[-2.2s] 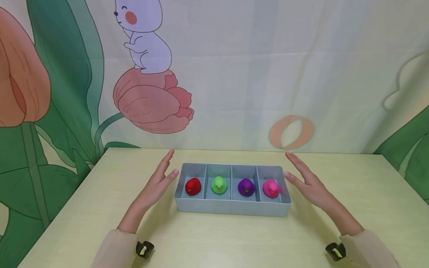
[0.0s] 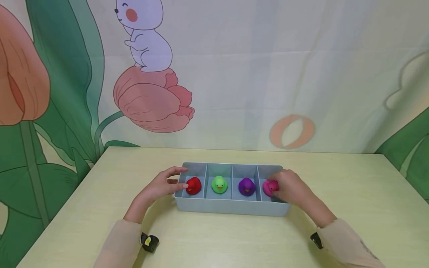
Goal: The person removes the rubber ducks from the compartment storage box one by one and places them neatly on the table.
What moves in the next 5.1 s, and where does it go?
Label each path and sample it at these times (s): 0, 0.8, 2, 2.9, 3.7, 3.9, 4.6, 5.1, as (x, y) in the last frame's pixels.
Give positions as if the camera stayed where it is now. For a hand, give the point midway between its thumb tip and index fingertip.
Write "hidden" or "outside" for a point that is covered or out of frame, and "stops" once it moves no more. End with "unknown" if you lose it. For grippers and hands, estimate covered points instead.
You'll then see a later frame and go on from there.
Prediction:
pink rubber duck: (271, 188) (277, 177) (297, 177) (295, 184) stops
right hand: (266, 184) (275, 173) (292, 173) (289, 180) (289, 175) (287, 174) (265, 176) (251, 178)

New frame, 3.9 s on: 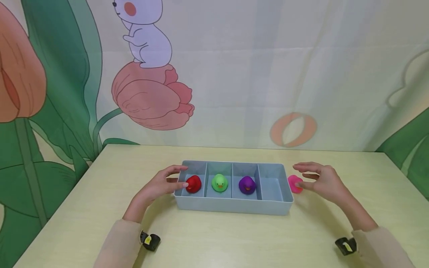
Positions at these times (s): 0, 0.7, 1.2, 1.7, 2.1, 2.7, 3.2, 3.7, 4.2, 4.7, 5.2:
purple rubber duck: (247, 185) (247, 185) (247, 185) (247, 185) (246, 186) (245, 186) (246, 183) (254, 179) (273, 174) (295, 172) (309, 176)
right hand: (288, 173) (266, 175) (251, 177) (244, 179) (242, 181) (241, 181) (243, 179) (252, 176) (269, 169) (289, 167) (304, 170)

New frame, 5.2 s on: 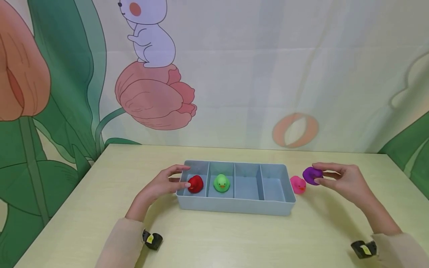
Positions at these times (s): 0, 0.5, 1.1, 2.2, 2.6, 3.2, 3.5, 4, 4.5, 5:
purple rubber duck: (312, 176) (316, 179) (316, 185) stops
right hand: (306, 170) (310, 174) (310, 180) (309, 180) (306, 174) (282, 172) (267, 173) (241, 175) (224, 177) (220, 177)

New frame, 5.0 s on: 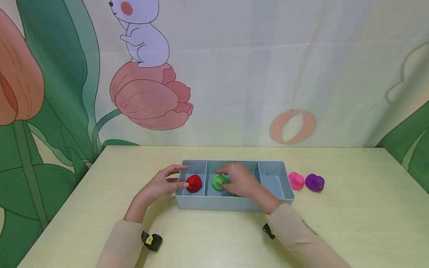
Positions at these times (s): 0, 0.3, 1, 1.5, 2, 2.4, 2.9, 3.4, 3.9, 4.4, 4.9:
green rubber duck: (220, 182) (219, 182) (219, 181) (224, 177) (239, 174) (258, 170) (286, 170) (303, 177) (305, 188) (303, 195) (303, 198)
right hand: (218, 176) (218, 176) (218, 176) (224, 173) (239, 170) (256, 166) (283, 165) (300, 173) (300, 184) (296, 190) (295, 193)

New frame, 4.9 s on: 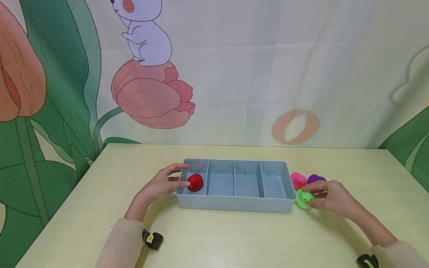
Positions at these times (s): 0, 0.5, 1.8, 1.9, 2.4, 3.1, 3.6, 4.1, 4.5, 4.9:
right hand: (296, 194) (296, 197) (266, 176) (260, 175) (232, 171) (202, 174) (194, 175) (192, 178) (193, 180) (192, 176)

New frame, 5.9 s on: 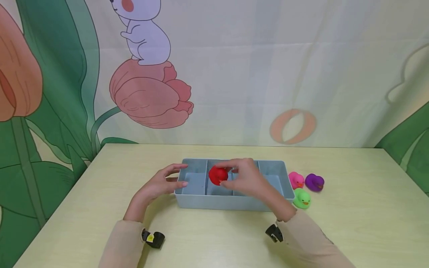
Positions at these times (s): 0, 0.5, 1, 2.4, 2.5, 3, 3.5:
red rubber duck: (218, 175) (244, 176) (269, 178) (323, 193) (325, 194) (324, 200) (323, 201)
right hand: (217, 172) (242, 174) (266, 175) (317, 186) (318, 188) (317, 194) (316, 197)

